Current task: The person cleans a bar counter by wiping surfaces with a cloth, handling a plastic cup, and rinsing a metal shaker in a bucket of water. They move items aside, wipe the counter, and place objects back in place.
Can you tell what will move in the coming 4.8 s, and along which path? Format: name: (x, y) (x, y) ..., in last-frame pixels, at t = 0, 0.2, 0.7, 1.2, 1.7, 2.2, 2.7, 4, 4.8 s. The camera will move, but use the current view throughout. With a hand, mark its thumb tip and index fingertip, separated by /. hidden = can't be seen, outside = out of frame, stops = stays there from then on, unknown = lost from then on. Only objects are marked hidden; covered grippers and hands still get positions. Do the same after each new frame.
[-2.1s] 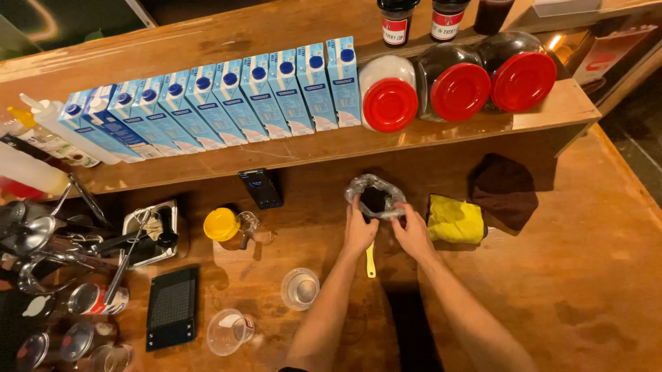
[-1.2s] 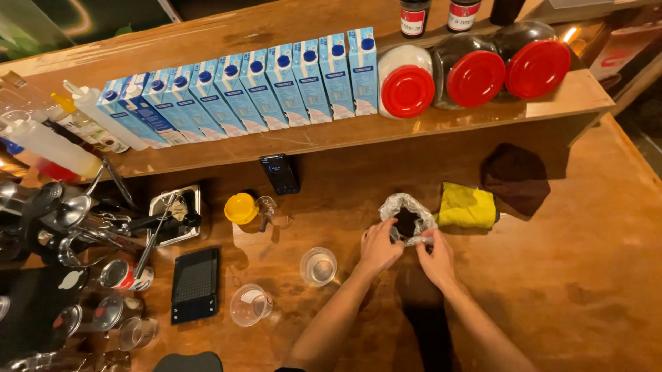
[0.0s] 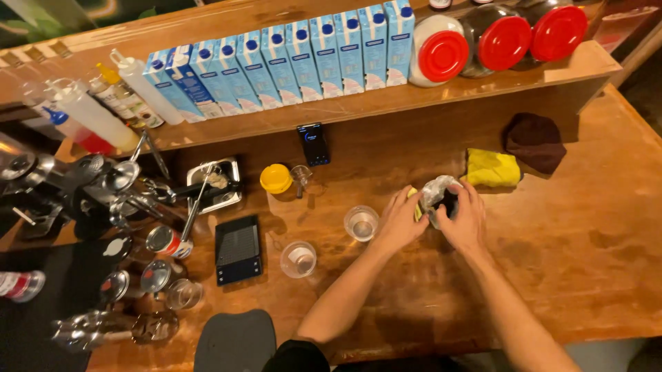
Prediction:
clear plastic bag with dark contents: (442, 198) (447, 199) (447, 199) (454, 196) (466, 197) (448, 182) (442, 149) (434, 143) (434, 143)
yellow measuring spoon: (416, 205) (416, 205) (416, 205) (416, 205) (416, 205) (416, 205) (416, 205) (412, 176) (407, 174)
left hand: (427, 217)/(419, 191) (390, 215)/(381, 190) (326, 230)/(313, 205) (424, 222)/(420, 189) (459, 230)/(442, 176) (444, 201)/(434, 171) (440, 169)/(422, 140) (402, 173)/(394, 159) (309, 198)/(296, 185)
right hand: (442, 207)/(454, 185) (403, 207)/(408, 184) (342, 227)/(344, 201) (444, 215)/(456, 192) (488, 222)/(516, 192) (458, 201)/(468, 176) (450, 172)/(462, 145) (423, 188)/(423, 183) (349, 180)/(350, 164)

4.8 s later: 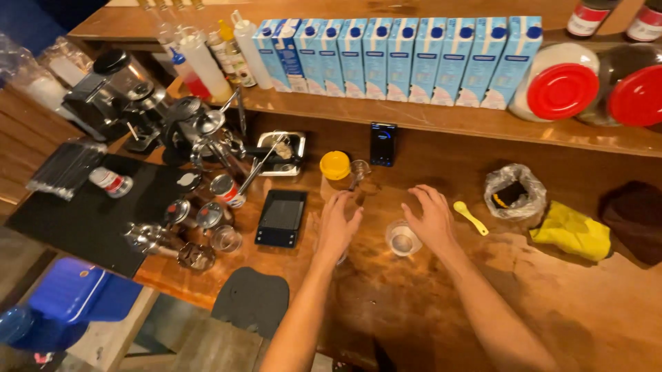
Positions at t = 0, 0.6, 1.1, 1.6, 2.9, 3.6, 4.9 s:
clear plastic cup with red print: (334, 252) (331, 247) (299, 247) (254, 249) (128, 314) (80, 306) (58, 212)
left hand: (360, 210)/(352, 193) (297, 250)/(290, 233) (258, 263)/(252, 244) (214, 283)/(200, 266) (101, 359)/(78, 349) (67, 346)/(43, 328) (58, 236)/(48, 211)
right hand: (405, 206)/(412, 190) (316, 267)/(323, 218) (284, 267)/(293, 227) (246, 272)/(245, 233) (115, 344)/(106, 300) (61, 334)/(63, 292) (30, 226)/(46, 198)

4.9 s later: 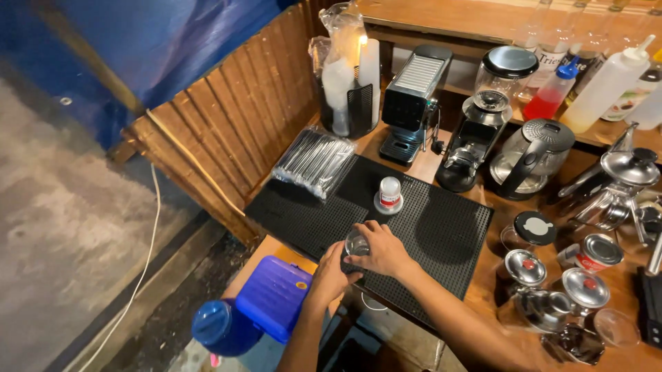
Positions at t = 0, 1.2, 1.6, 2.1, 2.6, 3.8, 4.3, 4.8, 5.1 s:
clear plastic cup with red print: (358, 244) (377, 183) (385, 193) (388, 199) hidden hidden hidden hidden hidden
stack of plastic cups with red print: (389, 195) (362, 175) (384, 183) (386, 195) (391, 194) (397, 212) stops
left hand: (360, 276)/(347, 240) (356, 181)/(355, 155) (378, 184)/(381, 163) (382, 197)/(384, 175) (394, 191)/(393, 174) (494, 360)/(506, 347) outside outside outside
right hand: (347, 262)/(356, 225) (366, 191)/(376, 163) (379, 197)/(395, 175) (388, 209)/(399, 187) (416, 210)/(427, 189) (507, 371)/(518, 371) outside outside outside

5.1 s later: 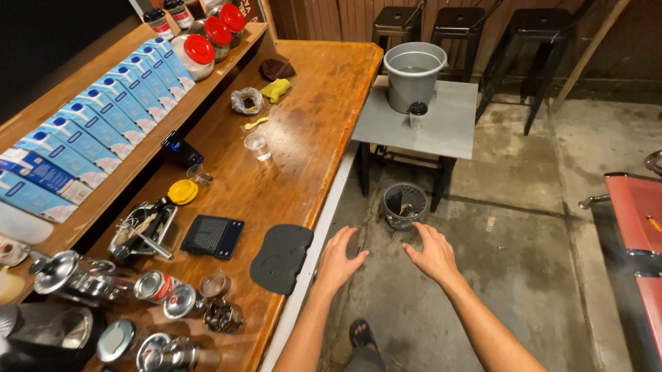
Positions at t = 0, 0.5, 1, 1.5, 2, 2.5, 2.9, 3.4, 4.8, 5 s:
clear plastic cup: (258, 146) (258, 146) (258, 146) (258, 146) (252, 144) (250, 156) (248, 159) (272, 151) (491, 128) (522, 135)
left hand: (367, 253)/(353, 228) (348, 188)/(336, 171) (297, 154)/(284, 144) (261, 144)/(243, 142) (247, 151)/(227, 155) (244, 153)/(227, 158) (244, 154)/(226, 156) (261, 152)/(247, 149) (479, 121)/(470, 108) (509, 129)/(500, 112)
right hand: (406, 246)/(416, 223) (383, 184)/(390, 169) (323, 143)/(327, 130) (280, 132)/(278, 119) (254, 141)/(247, 127) (252, 151)/(242, 136) (249, 154)/(240, 136) (268, 149)/(262, 128) (490, 124)/(508, 104) (521, 131)/(542, 112)

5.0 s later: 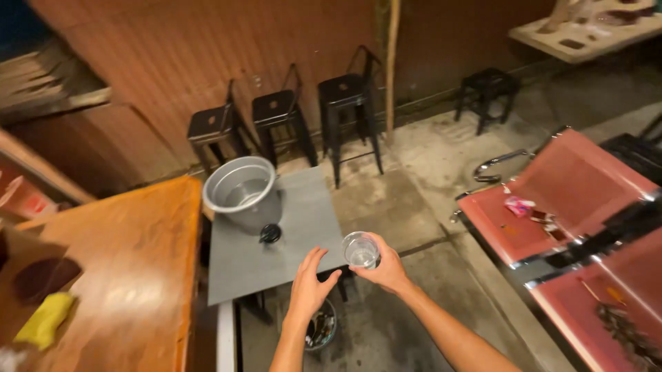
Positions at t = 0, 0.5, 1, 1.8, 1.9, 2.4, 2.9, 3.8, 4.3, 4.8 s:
clear plastic cup: (361, 251) (430, 235) (445, 169) (380, 115) (374, 111) (331, 108) (273, 113) (222, 127) (219, 137) (220, 141)
left hand: (339, 273)/(324, 250) (404, 248)/(385, 216) (427, 176)/(402, 148) (366, 122)/(344, 110) (362, 119)/(340, 109) (324, 119)/(298, 115) (270, 122)/(240, 124) (232, 123)/(203, 134) (233, 127)/(205, 142) (233, 129)/(205, 144)
right hand: (353, 268)/(364, 234) (420, 248)/(434, 219) (437, 181)/(451, 156) (378, 123)/(381, 103) (373, 118)/(374, 100) (331, 113)/(325, 96) (276, 119)/(265, 106) (231, 127)/(211, 121) (229, 133)/(207, 132) (230, 138)/(207, 136)

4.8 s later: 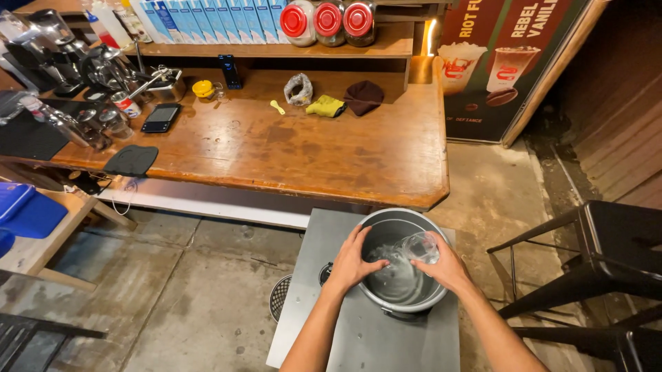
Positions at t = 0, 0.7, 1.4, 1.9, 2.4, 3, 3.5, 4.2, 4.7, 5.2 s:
clear plastic cup: (420, 248) (417, 252) (418, 251) (415, 252) (409, 249) (406, 267) (399, 258) (311, 241) (227, 279) (136, 295)
left hand: (387, 265)/(368, 227) (381, 268)/(363, 227) (381, 270)/(362, 230) (380, 271)/(361, 230) (371, 270)/(353, 229) (354, 272)/(341, 233) (337, 273)/(327, 236) (276, 290)/(246, 262) (201, 336)/(162, 322) (112, 353)/(71, 342)
right hand: (412, 262)/(426, 232) (408, 267)/(424, 238) (408, 266)/(423, 238) (405, 265)/(421, 238) (400, 266)/(418, 237) (395, 284)/(417, 266) (384, 271)/(413, 246) (307, 260)/(317, 224) (228, 298)/(228, 260) (135, 316)/(138, 277)

